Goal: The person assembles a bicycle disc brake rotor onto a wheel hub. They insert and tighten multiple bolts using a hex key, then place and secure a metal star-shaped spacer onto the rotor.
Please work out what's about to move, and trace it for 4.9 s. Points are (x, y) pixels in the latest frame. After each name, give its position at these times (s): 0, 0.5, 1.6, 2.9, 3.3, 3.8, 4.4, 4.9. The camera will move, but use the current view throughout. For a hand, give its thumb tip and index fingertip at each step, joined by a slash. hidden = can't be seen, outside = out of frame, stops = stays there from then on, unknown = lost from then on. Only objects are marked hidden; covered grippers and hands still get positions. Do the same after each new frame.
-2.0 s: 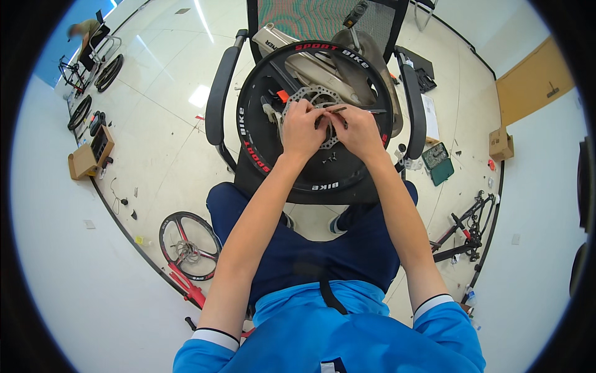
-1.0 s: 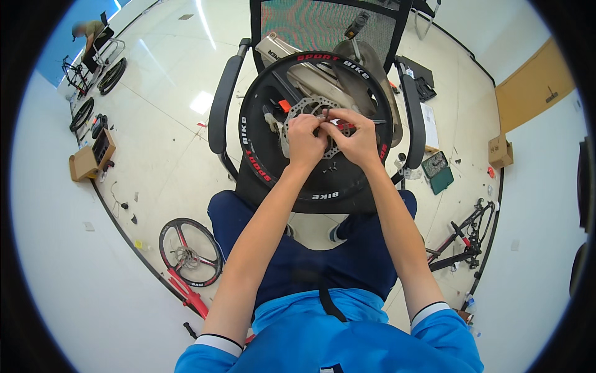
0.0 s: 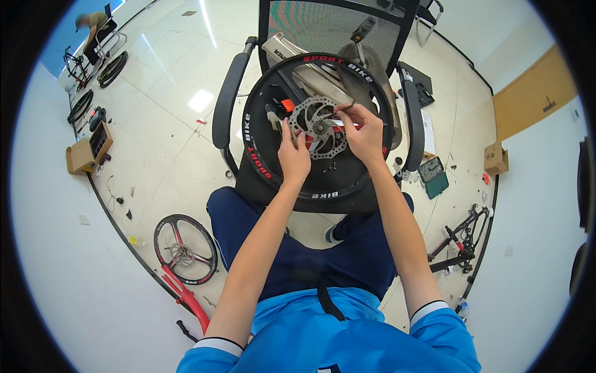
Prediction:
dark hex key: (346, 108) (342, 102) (327, 109) (335, 112) (326, 108) hidden hidden hidden
left hand: (304, 133)/(288, 120) (303, 131)/(286, 116) (324, 118)/(322, 112) (331, 111)/(334, 105) (328, 118)/(330, 107) (332, 119)/(338, 114) (329, 114)/(336, 108) (319, 121)/(333, 116)
right hand: (341, 112)/(339, 108) (336, 111)/(334, 106) (326, 116)/(319, 107) (322, 113)/(324, 105) (323, 118)/(325, 113) stops

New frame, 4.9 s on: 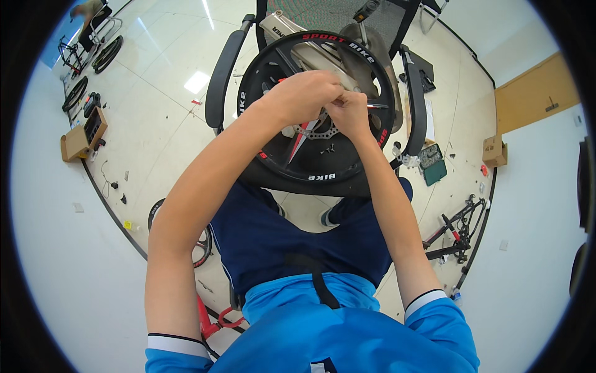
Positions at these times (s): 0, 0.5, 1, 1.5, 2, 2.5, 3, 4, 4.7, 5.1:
dark hex key: hidden (334, 89) (335, 89) (335, 87) (338, 81) (324, 74) (335, 82) (341, 87) (345, 92) (340, 85)
left hand: (319, 100)/(334, 95) (324, 87)/(325, 80) (320, 98)/(319, 96) (319, 98)/(318, 92) (323, 101)/(321, 98) (324, 100)/(314, 97) (321, 100)/(317, 99) (327, 100)/(321, 99) (330, 106)/(325, 103) (331, 108)/(327, 106)
right hand: (324, 100)/(323, 93) (340, 96)/(338, 92) (335, 93)/(336, 90) (334, 92)/(334, 87) (338, 92)/(333, 85) (328, 86)/(324, 79) (332, 90)/(339, 77) (338, 94)/(346, 84) (341, 99)/(347, 89) (341, 96)/(341, 83)

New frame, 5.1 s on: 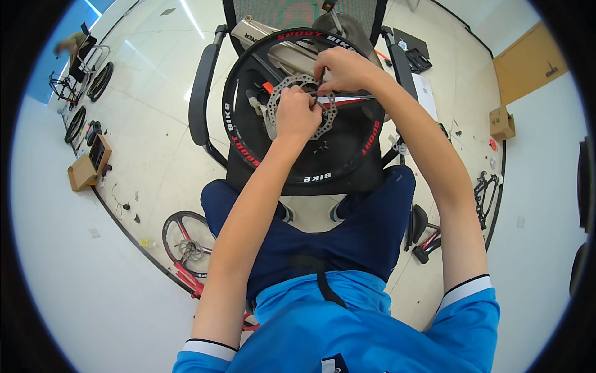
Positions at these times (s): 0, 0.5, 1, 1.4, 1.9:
dark hex key: (320, 80) (318, 79) (323, 95) (328, 117) (338, 100)
right hand: (323, 92)/(322, 78) (320, 92)/(317, 79) (327, 99)/(336, 91) (323, 122)/(336, 127) (341, 106)/(339, 100)

